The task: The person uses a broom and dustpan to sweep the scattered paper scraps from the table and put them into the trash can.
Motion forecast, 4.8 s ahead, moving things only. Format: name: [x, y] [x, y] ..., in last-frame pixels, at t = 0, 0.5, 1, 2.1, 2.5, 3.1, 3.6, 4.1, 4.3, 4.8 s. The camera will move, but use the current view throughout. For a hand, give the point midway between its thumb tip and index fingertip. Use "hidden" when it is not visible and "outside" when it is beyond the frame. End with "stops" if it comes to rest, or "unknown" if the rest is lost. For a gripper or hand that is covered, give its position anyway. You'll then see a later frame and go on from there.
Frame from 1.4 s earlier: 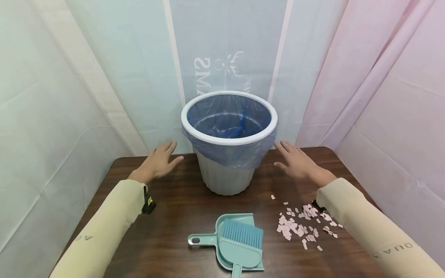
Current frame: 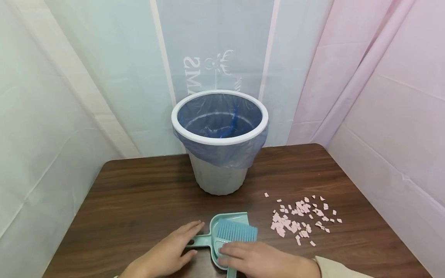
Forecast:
teal hand brush: [236, 238] [235, 243] [235, 243] [235, 227] [248, 208] [270, 182] [269, 182] [268, 191] [268, 196] [271, 203]
right hand: [230, 271] outside outside [239, 234] [254, 208] [276, 179] [274, 180] [276, 188] [276, 194] [280, 196]

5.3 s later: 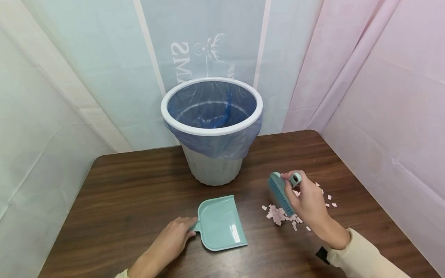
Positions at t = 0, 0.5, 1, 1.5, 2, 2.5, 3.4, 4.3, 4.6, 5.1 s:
teal hand brush: [282, 192] [281, 200] [270, 204] [264, 189] [260, 201] [269, 212] [267, 198] [273, 197] [266, 198] [247, 206]
small pile of pink paper scraps: [276, 215] [275, 215] [263, 219] [262, 218] [263, 219] [262, 218] [262, 218] [262, 218] [260, 216] [244, 218]
right hand: [291, 181] [287, 190] [277, 190] [270, 183] [266, 197] [274, 199] [275, 186] [278, 195] [269, 197] [250, 197]

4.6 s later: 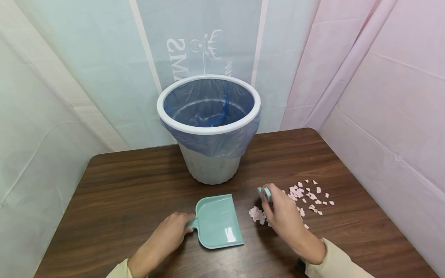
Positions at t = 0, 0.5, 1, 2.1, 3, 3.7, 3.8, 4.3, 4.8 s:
teal dustpan: [215, 222] [214, 221] [214, 222] [214, 221] [210, 221] [210, 220] [208, 220] [204, 220] [204, 220]
teal hand brush: [264, 197] [245, 205] [238, 208] [251, 204] [231, 211] [245, 207] [246, 208] [237, 217] [237, 211]
small pile of pink paper scraps: [257, 215] [241, 217] [232, 217] [223, 223] [218, 223] [218, 223] [216, 221] [211, 221] [212, 222]
left hand: [197, 231] [196, 229] [196, 229] [196, 228] [191, 229] [191, 229] [189, 228] [185, 229] [184, 229]
right hand: [267, 196] [247, 196] [236, 199] [254, 189] [233, 200] [248, 192] [248, 193] [238, 204] [243, 197]

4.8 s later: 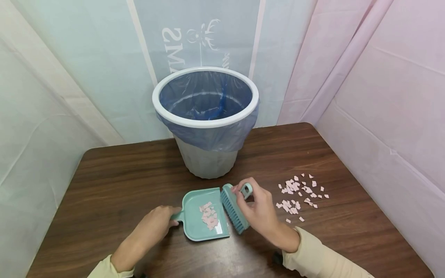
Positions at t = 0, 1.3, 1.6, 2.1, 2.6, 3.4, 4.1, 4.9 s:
teal dustpan: [201, 215] [193, 213] [194, 214] [194, 214] [193, 214] [192, 214] [173, 201] [117, 162]
teal hand brush: [235, 206] [241, 208] [241, 206] [227, 216] [247, 205] [287, 199] stops
small pile of pink paper scraps: [209, 216] [201, 215] [202, 216] [203, 216] [203, 216] [202, 216] [184, 203] [133, 161]
left hand: [182, 224] [174, 218] [173, 224] [173, 224] [174, 224] [174, 218] [150, 207] [86, 168]
right hand: [241, 192] [241, 194] [243, 194] [234, 200] [255, 189] [301, 181] [304, 179] [304, 179]

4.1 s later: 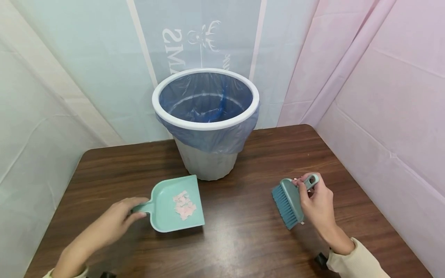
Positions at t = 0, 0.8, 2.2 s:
teal dustpan: [172, 204] [117, 163] [120, 76]
small pile of pink paper scraps: [184, 205] [132, 163] [138, 77]
left hand: [149, 210] [85, 170] [78, 77]

